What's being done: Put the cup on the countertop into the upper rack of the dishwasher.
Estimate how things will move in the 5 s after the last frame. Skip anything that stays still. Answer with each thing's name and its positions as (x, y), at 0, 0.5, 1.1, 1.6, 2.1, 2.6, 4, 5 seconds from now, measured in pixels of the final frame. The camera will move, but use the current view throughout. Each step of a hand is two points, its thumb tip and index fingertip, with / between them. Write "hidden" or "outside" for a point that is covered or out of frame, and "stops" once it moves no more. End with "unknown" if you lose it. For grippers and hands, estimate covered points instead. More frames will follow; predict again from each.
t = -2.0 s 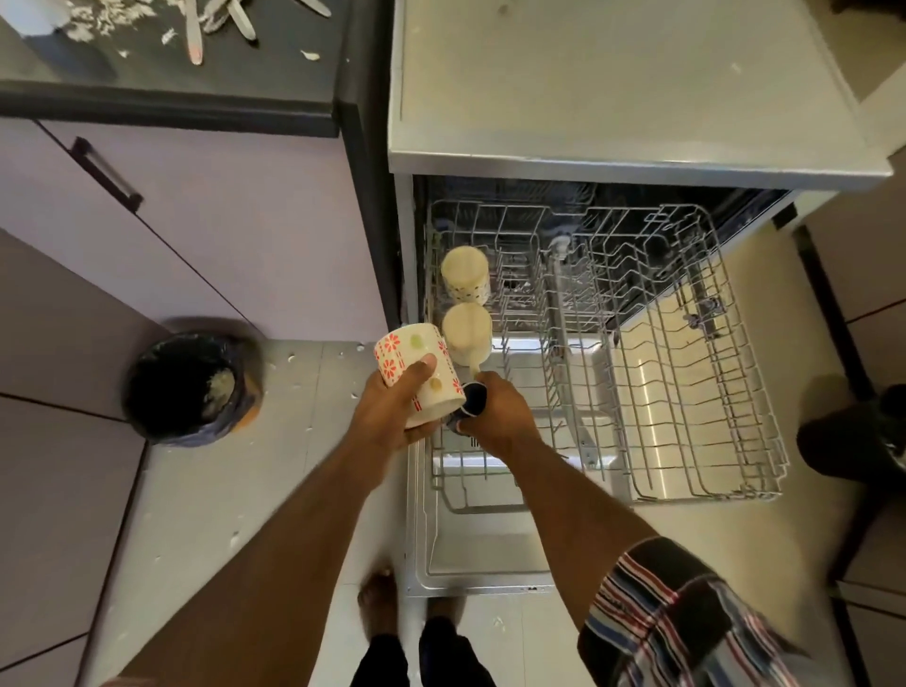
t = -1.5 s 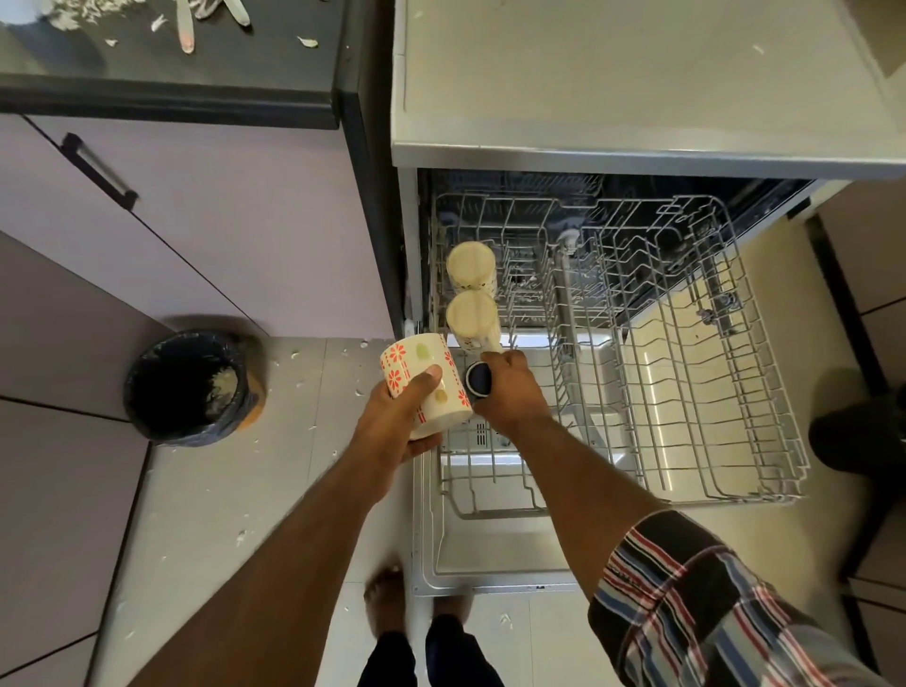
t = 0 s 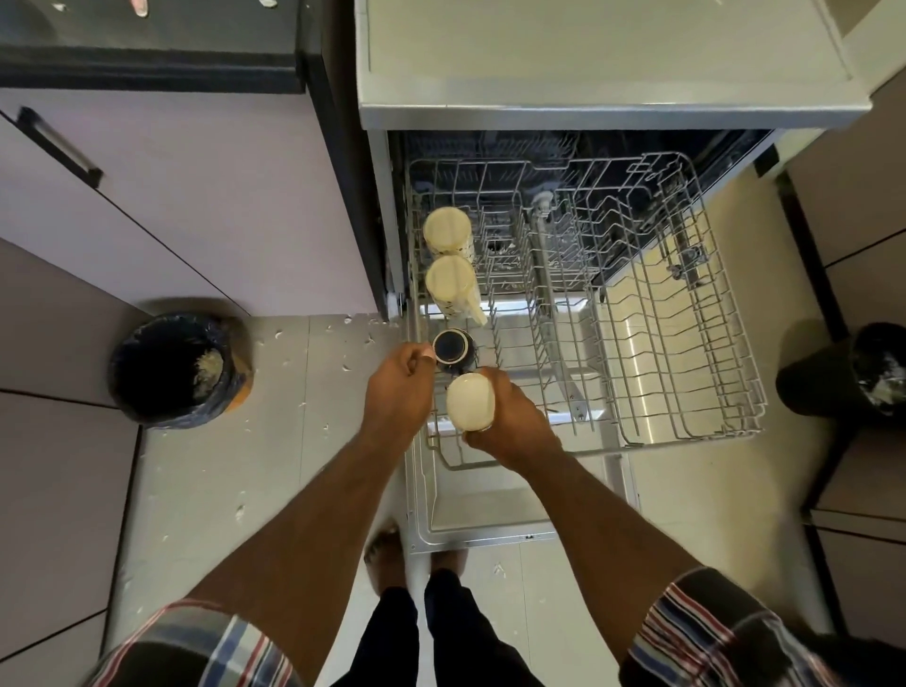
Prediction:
small white cup with patterned rim: hidden hidden hidden outside outside outside outside (311, 35)
small cup with multicolored speckles: hidden hidden outside outside outside outside outside (238, 69)
left hand: (426, 347)/(432, 353) (421, 357)/(426, 353) (432, 383)/(396, 328) (278, 294)/(217, 231) outside outside outside (244, 83)/(219, 43)
right hand: (457, 440)/(479, 375) (452, 439)/(473, 371) (470, 402)/(483, 341) (297, 300)/(307, 216) outside outside outside (276, 25)/(327, 40)

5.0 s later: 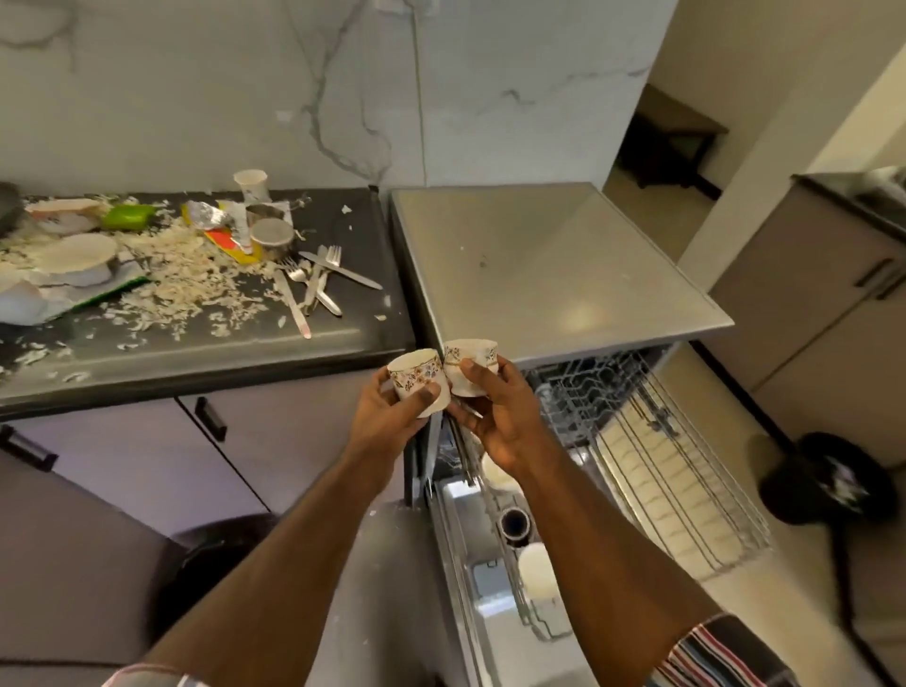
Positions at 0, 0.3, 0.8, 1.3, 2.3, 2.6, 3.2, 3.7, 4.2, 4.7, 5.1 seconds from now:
small white cup with patterned rim: (470, 365) (511, 450) (593, 460) (550, 430) (533, 435) stops
small cup with multicolored speckles: (418, 380) (454, 456) (527, 468) (529, 448) (519, 448) (532, 443) (564, 462) (546, 467) stops
left hand: (436, 392)/(413, 371) (474, 467)/(453, 448) (547, 467)/(520, 460) (544, 442)/(524, 440) (530, 442)/(516, 441) (543, 436)/(532, 442) (551, 461)/(544, 465) (531, 469)/(523, 466) (528, 469)/(518, 467) (532, 471)/(514, 461) (539, 477)/(518, 462)
right hand: (462, 368)/(467, 360) (502, 447)/(509, 441) (596, 461)/(594, 445) (557, 438)/(554, 423) (552, 438)/(530, 414) (563, 453)/(554, 434) (566, 476)/(570, 442) (545, 477)/(550, 447) (536, 480)/(544, 458) (545, 482)/(546, 449) (555, 495)/(552, 461)

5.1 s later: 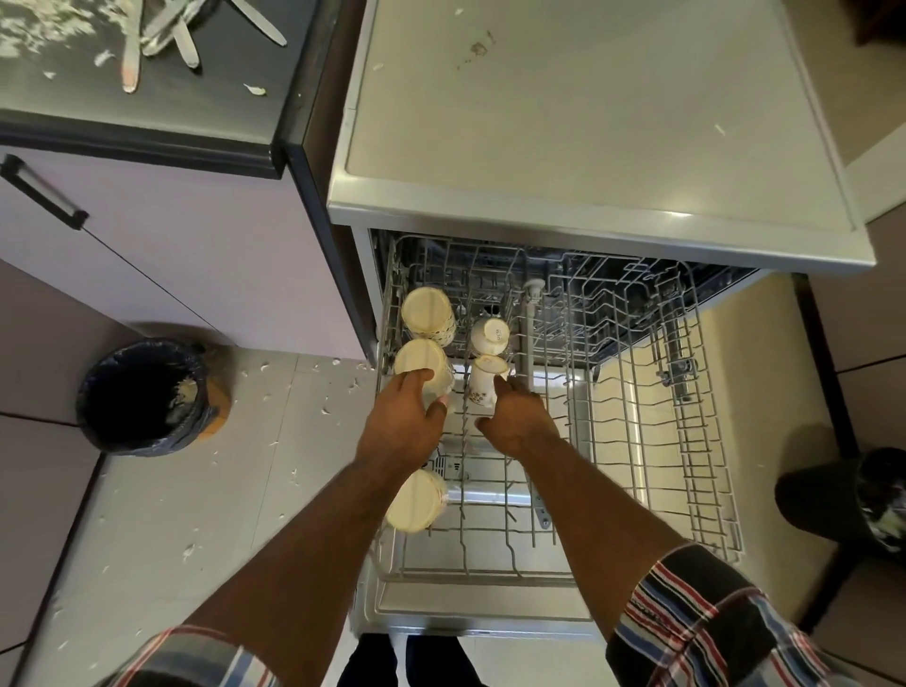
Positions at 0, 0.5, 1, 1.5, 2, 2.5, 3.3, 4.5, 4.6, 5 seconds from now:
small cup with multicolored speckles: (487, 381) (482, 405) (481, 385) (481, 391) (481, 398) (481, 397) hidden hidden hidden hidden
left hand: (441, 398)/(428, 369) (440, 400)/(429, 369) (443, 392)/(431, 362) (445, 387)/(433, 359) (443, 388)/(431, 360) (444, 392)/(432, 363) (353, 355)/(315, 294) outside outside outside
right hand: (478, 421)/(497, 380) (491, 416)/(491, 394) (469, 396)/(492, 363) (479, 414)/(489, 362) (473, 418)/(484, 379) (478, 421)/(486, 369) (362, 371)/(373, 293) outside outside outside

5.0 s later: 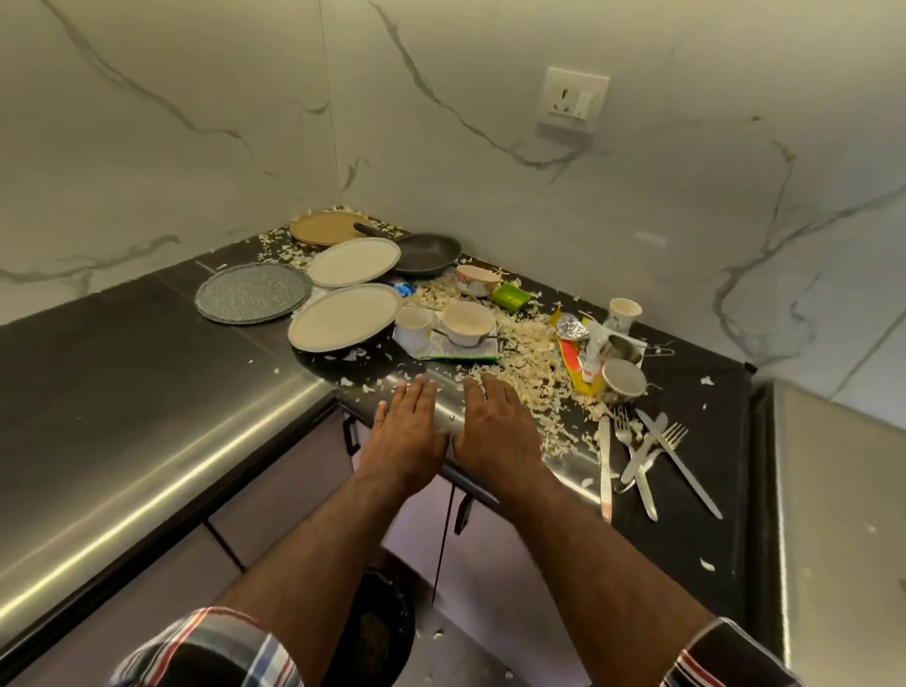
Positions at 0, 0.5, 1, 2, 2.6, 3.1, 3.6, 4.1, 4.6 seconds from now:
small white cup with blue flower: (621, 314) (621, 314) (621, 314) (617, 307) (484, 278) (390, 301) (389, 310) (381, 301) (397, 316)
small white cup with orange print: (413, 329) (413, 329) (413, 329) (413, 329) (413, 329) (413, 329) (416, 323) (431, 313) (449, 314)
left hand: (452, 425)/(429, 374) (482, 368)/(470, 329) (524, 354)/(518, 320) (558, 331)/(546, 303) (512, 290)/(487, 272) (413, 304)/(384, 300) (410, 313)/(383, 307) (405, 297)/(379, 298) (418, 326)/(392, 311)
right hand: (448, 428)/(470, 374) (484, 371)/(501, 332) (525, 357)/(544, 324) (621, 309)/(627, 305) (487, 276)/(491, 277) (427, 326)/(428, 299) (398, 329)/(412, 311) (409, 313)/(437, 300) (432, 304)/(448, 298)

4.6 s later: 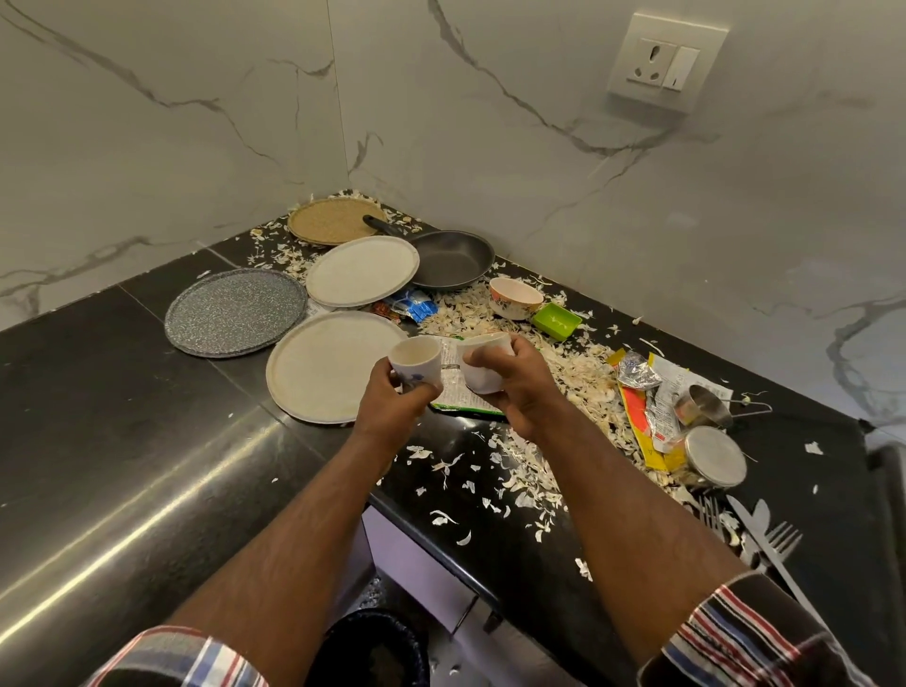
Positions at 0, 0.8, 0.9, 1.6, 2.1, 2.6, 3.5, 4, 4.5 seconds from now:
small white cup with blue flower: (416, 364) (468, 393) (486, 397) (602, 489) (625, 537) (594, 603) outside outside outside
small white cup with orange print: (484, 363) (551, 380) (564, 390) (660, 475) (696, 526) (682, 604) outside outside outside
left hand: (443, 385)/(409, 358) (486, 413)/(468, 382) (503, 417)/(486, 384) (603, 489)/(577, 454) (630, 531)/(598, 490) (606, 592)/(575, 538) outside outside outside
right hand: (464, 359)/(483, 341) (555, 366)/(554, 372) (566, 385)/(568, 381) (661, 495)/(657, 456) (698, 533)/(694, 500) (678, 605)/(685, 566) outside outside outside

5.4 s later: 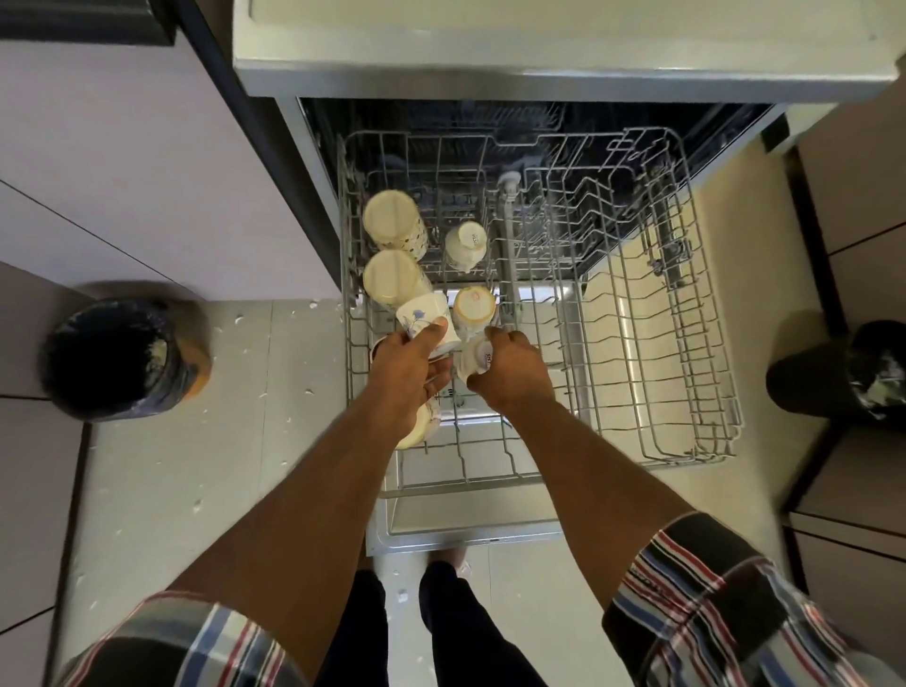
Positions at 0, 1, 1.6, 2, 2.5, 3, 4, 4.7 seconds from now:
small cup with multicolored speckles: (474, 307) (467, 290) (463, 285) (469, 288) stops
small white cup with blue flower: (428, 322) (421, 316) (423, 318) (425, 319) (425, 326) (422, 333) (482, 363) (475, 389)
small white cup with orange print: (476, 358) (473, 357) (473, 357) (473, 357) (473, 360) (473, 345) (473, 337) (473, 337)
left hand: (442, 322)/(439, 328) (432, 317)/(426, 319) (435, 317)/(427, 319) (438, 319)/(430, 322) (439, 324)/(432, 329) (435, 331)/(428, 336) (460, 342)/(470, 381) (439, 379)/(420, 345)
right hand: (468, 378)/(490, 334) (456, 308)/(484, 282) (451, 303)/(469, 268) (481, 311)/(483, 266) (480, 377)/(480, 335) (469, 369)/(477, 324) (465, 386)/(482, 338) (483, 405)/(476, 361)

